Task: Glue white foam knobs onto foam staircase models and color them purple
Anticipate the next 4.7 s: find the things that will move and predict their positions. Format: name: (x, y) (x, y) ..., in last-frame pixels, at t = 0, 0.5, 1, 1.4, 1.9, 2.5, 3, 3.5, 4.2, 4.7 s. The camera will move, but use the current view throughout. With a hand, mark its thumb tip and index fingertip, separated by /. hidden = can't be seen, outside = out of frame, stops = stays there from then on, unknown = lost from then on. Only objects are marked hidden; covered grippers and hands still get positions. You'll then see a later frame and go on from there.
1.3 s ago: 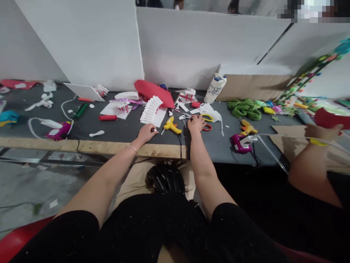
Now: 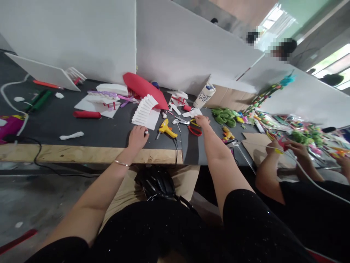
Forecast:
white foam sheet: (196, 113) (190, 99) (176, 116) (166, 139) (183, 136) (162, 113) (184, 90) (177, 109) (168, 135) (157, 124)
white foam staircase model with white knobs: (146, 111) (146, 111) (146, 111) (146, 111) (147, 112) (144, 115) (141, 116) (138, 114) (139, 115) (142, 107)
large red foam sheet: (145, 89) (145, 89) (145, 89) (145, 89) (145, 89) (149, 91) (167, 84) (167, 86) (167, 90) (167, 90)
left hand: (147, 134)/(148, 134) (147, 135)/(148, 133) (137, 134)/(139, 131) (136, 135)/(136, 128) (137, 119)/(136, 115) (138, 117)/(138, 110) (135, 117)/(135, 112) (132, 115)/(130, 110) (130, 112)/(128, 108) (159, 122)/(154, 121)
right hand: (194, 115)/(197, 114) (191, 98)/(191, 97) (172, 111)/(168, 111) (165, 139)/(161, 140) (180, 132)/(176, 134) (162, 109)/(159, 105) (187, 83)/(182, 84) unknown

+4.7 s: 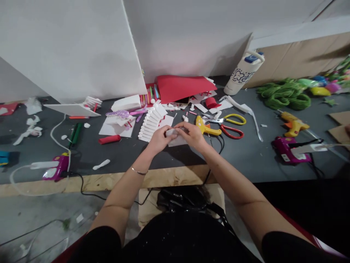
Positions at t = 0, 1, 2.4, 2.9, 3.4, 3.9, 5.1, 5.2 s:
white foam sheet: (177, 137) (169, 127) (179, 133) (181, 135) (186, 143) (186, 138) (184, 151) (184, 151)
yellow hot glue gun: (204, 127) (205, 125) (204, 124) (204, 125) (204, 126) (213, 120) stops
left hand: (179, 134)/(173, 132) (164, 124)/(157, 126) (172, 127)/(172, 128) (177, 131)/(173, 134) (182, 139)/(178, 139) (181, 135)/(178, 136) (173, 160)/(173, 161) (171, 159)/(171, 162)
right hand: (176, 130)/(173, 130) (208, 134)/(209, 124) (199, 141)/(187, 120) (206, 132)/(202, 129) (211, 130)/(205, 124) (209, 130)/(204, 118) (200, 154)/(201, 158) (199, 152)/(201, 156)

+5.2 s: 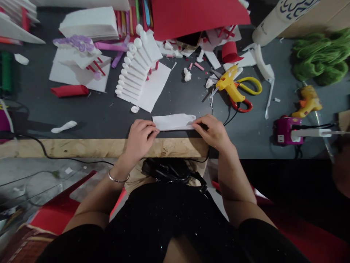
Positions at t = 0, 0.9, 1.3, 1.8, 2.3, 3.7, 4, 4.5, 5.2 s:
white foam sheet: (174, 122) (175, 123) (175, 123) (173, 123) (173, 125) (167, 128) (167, 128) (168, 128) (171, 128)
left hand: (157, 130)/(157, 132) (156, 126)/(150, 132) (157, 127)/(157, 124) (177, 145)/(179, 127) (167, 148)/(165, 128) (164, 137)/(161, 133) (163, 133)/(161, 134) (161, 133)/(159, 134) (153, 132)/(154, 133)
right hand: (192, 125)/(192, 129) (191, 122)/(196, 128) (190, 124)/(195, 124) (180, 136)/(175, 123) (175, 145)/(174, 124) (177, 130)/(173, 132) (172, 132)/(170, 130) (174, 131)/(174, 134) (182, 131)/(182, 133)

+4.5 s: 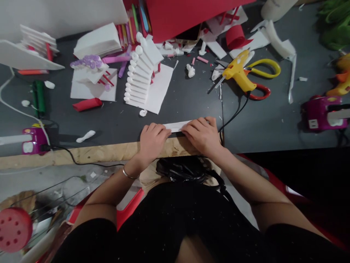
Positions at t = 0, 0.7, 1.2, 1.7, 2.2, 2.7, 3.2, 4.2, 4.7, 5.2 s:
left hand: (170, 132)/(168, 133) (163, 132)/(163, 133) (162, 132)/(161, 134) (161, 132)/(161, 135) (173, 134)/(174, 134) (170, 131)/(170, 134) (166, 129)/(161, 132) (162, 128)/(157, 133) (167, 135)/(172, 132) (184, 147)/(191, 133)
right hand: (183, 129)/(184, 132) (192, 128)/(192, 130) (195, 128)/(197, 129) (196, 128)/(196, 130) (198, 127)/(195, 129) (198, 129)/(196, 131) (198, 127)/(201, 129) (200, 127)/(204, 129) (200, 128)/(203, 123) (199, 127)/(202, 125)

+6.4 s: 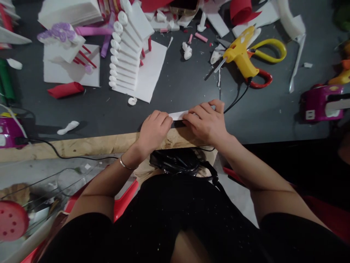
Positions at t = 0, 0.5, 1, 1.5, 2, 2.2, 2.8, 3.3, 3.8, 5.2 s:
left hand: (170, 122)/(169, 123) (167, 122)/(166, 123) (166, 120)/(160, 121) (159, 123)/(157, 122) (154, 122)/(153, 125) (153, 122)/(152, 125) (153, 122)/(158, 122) (164, 123)/(159, 129) (158, 119)/(157, 128) (154, 120)/(151, 119)
right hand: (186, 118)/(184, 120) (188, 117)/(187, 119) (189, 117)/(192, 118) (189, 117)/(193, 119) (190, 116)/(194, 118) (190, 116)/(195, 118) (192, 115)/(195, 112) (194, 117)/(190, 119) (191, 115)/(191, 122) (190, 112)/(191, 110)

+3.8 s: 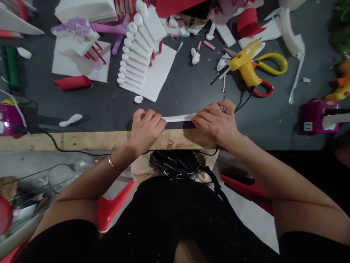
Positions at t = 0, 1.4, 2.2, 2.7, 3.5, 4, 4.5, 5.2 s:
white foam sheet: (179, 118) (176, 118) (188, 84) outside outside outside outside outside
left hand: (163, 118)/(161, 128) (158, 119)/(155, 118) (165, 101)/(166, 104) (184, 23)/(180, 30) (223, 17)/(193, 31) (230, 41)/(213, 52) (220, 50)/(224, 58) (234, 40)/(230, 48)
right hand: (195, 117)/(194, 124) (194, 115)/(195, 112) (212, 71)/(219, 62) outside unknown

